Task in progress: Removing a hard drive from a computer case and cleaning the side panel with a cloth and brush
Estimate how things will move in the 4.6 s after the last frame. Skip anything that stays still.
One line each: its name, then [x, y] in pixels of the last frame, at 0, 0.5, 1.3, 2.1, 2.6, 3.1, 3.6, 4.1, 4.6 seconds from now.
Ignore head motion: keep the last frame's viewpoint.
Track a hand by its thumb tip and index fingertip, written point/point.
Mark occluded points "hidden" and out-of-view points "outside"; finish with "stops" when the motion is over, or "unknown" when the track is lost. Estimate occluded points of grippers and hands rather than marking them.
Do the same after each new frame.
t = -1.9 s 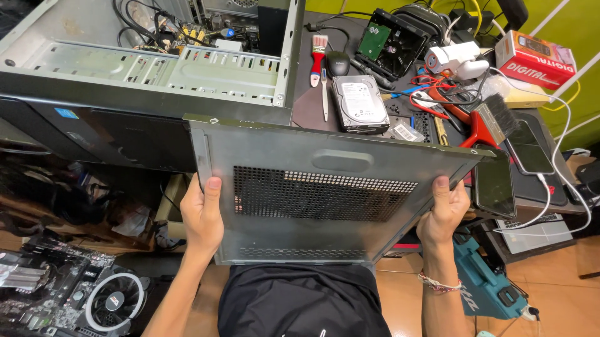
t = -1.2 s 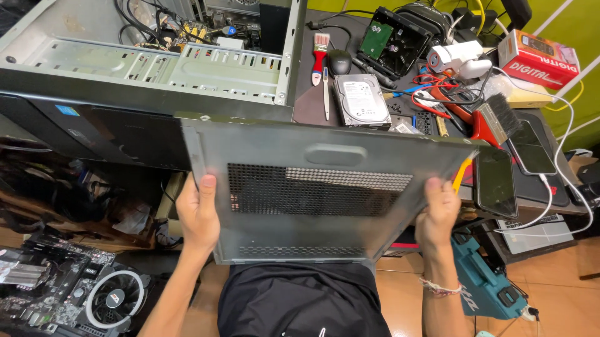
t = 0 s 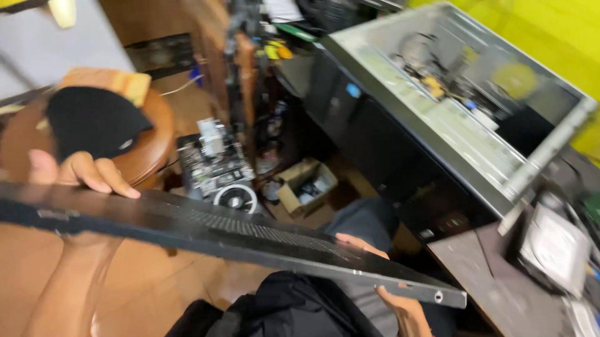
computer case side panel: [239, 234] [201, 248] [196, 177] [590, 76] outside outside [576, 79] stops
left hand: [42, 157]/[106, 193] [37, 253]/[75, 272] outside [350, 65]/[375, 13] [432, 100]/[428, 78] [537, 146]/[529, 109] outside outside outside
right hand: [376, 249]/[340, 236] [326, 237]/[319, 218] [328, 174]/[311, 139] [580, 165]/[590, 140] [560, 165]/[586, 161] outside outside outside outside

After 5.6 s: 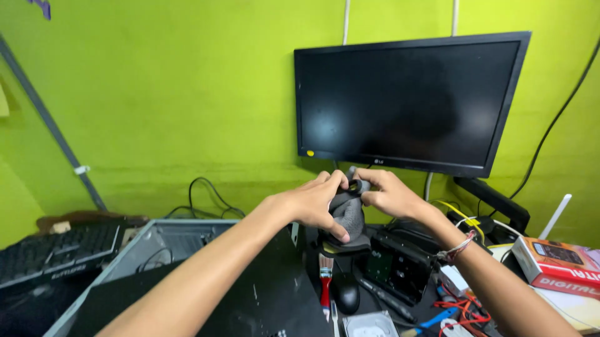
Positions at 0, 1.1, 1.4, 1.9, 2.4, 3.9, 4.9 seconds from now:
computer case side panel: [230, 304] [230, 304] [230, 304] [230, 304] [230, 304] [237, 325] [254, 330]
gray and yellow microfiber cloth: [348, 217] outside outside outside outside outside [172, 324]
left hand: [347, 243]/[343, 189] outside outside outside outside outside outside
right hand: [365, 196]/[357, 192] outside/[98, 332] outside/[100, 330] outside outside outside outside/[110, 327]

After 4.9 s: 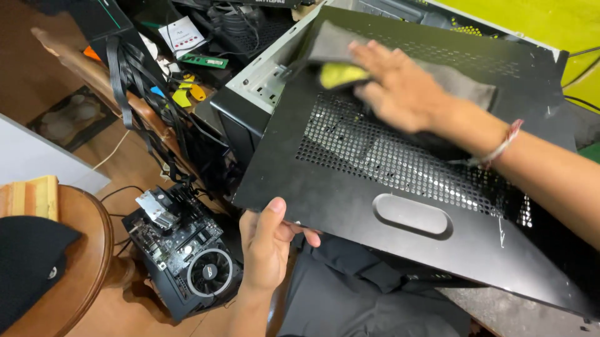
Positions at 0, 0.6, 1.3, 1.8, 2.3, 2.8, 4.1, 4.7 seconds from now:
gray and yellow microfiber cloth: [398, 84] [363, 98] [396, 126] [340, 247] [422, 138] [368, 242] [459, 136] [474, 172]
left hand: [282, 201]/[272, 239] [282, 209]/[305, 231] [270, 224]/[288, 210] [252, 245]/[257, 233] [257, 220]/[268, 227] [272, 228]/[272, 206] [280, 202]/[270, 170] [269, 231]/[256, 197]
right hand: [358, 91]/[342, 56] [329, 120]/[302, 86] [367, 131]/[338, 99] [342, 300]/[277, 249] [385, 150]/[364, 105] [377, 296]/[317, 228] [424, 146]/[414, 100] [417, 193]/[406, 129]

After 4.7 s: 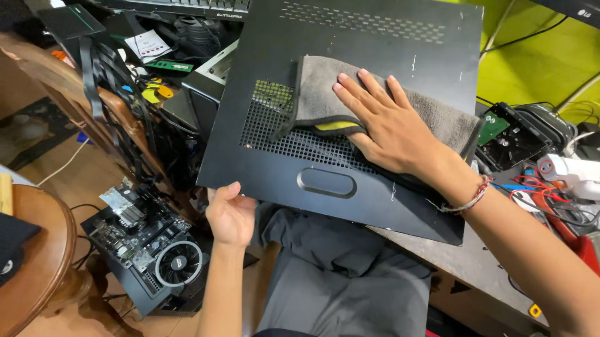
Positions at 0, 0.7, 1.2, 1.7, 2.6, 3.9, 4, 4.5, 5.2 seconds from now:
computer case side panel: [347, 112] [341, 117] [340, 127] [340, 122] [337, 116] [329, 111] [332, 117] [342, 116] [369, 133]
gray and yellow microfiber cloth: [380, 112] [338, 99] [269, 180] [401, 55] [382, 119] [414, 59] [428, 39] [248, 85] [325, 14]
left hand: [237, 184]/[225, 158] [239, 197]/[233, 177] [232, 198]/[242, 186] [238, 200]/[235, 180] [236, 202]/[236, 180] [277, 200]/[268, 187] [275, 200]/[263, 189] [268, 204]/[251, 194] [278, 207]/[254, 187]
right hand: [346, 133]/[334, 88] [318, 114]/[289, 75] [257, 214]/[219, 182] [350, 47]/[358, 5] [393, 162]/[369, 109] [420, 98]/[426, 28] [412, 58]/outside [213, 105]/[187, 64] [276, 8]/outside

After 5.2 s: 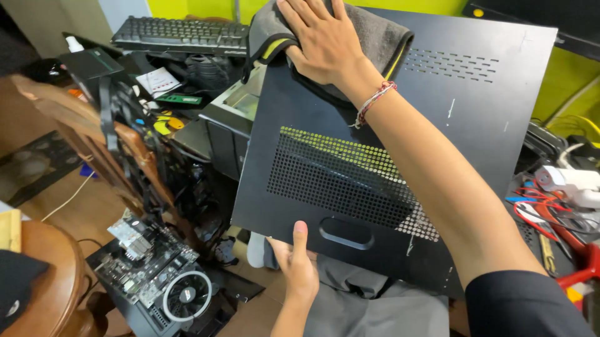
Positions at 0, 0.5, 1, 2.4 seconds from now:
computer case side panel: [380, 150] [374, 150] [375, 154] [367, 174]
gray and yellow microfiber cloth: [333, 47] [354, 36] [356, 42] [353, 64]
left hand: [298, 224]/[271, 207] [296, 224]/[272, 207] [307, 196]/[223, 198] [319, 50]/[300, 61]
right hand: [289, 44]/outside [331, 33]/outside [342, 33]/[344, 1] [320, 54]/[312, 19]

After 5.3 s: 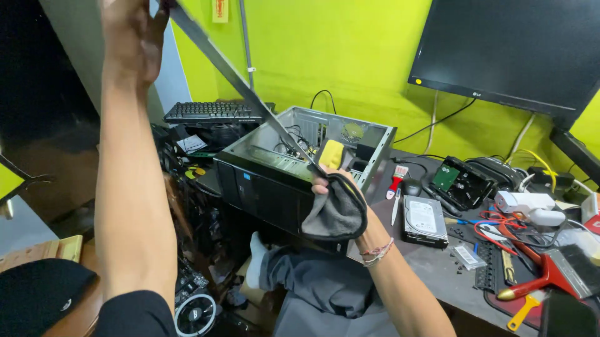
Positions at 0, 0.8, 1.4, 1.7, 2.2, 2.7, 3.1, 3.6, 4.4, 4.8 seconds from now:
computer case side panel: [246, 92] [293, 158] [303, 171] [293, 175] [294, 173] [293, 171] [300, 173] [299, 176] [307, 179] [309, 178]
gray and yellow microfiber cloth: [335, 197] [410, 189] [376, 195] [346, 196] [444, 174] [317, 210] [293, 222] [347, 188] [402, 213] [432, 209]
left hand: outside [240, 180]/[228, 170] [245, 201]/[239, 186] [235, 204]/[230, 188] [235, 209]/[233, 194] [244, 211]/[232, 195] [237, 214]/[237, 201] [242, 209]/[233, 191] [244, 210]/[245, 194] [246, 211]/[246, 195]
right hand: [327, 168]/[327, 171] [390, 184]/[388, 170] [351, 195]/[345, 197] [315, 214]/[319, 188] [471, 159]/[474, 149] [314, 223]/[292, 195] [263, 245]/[250, 221] [319, 200]/[314, 173] [442, 194]/[443, 192] [433, 197]/[485, 184]

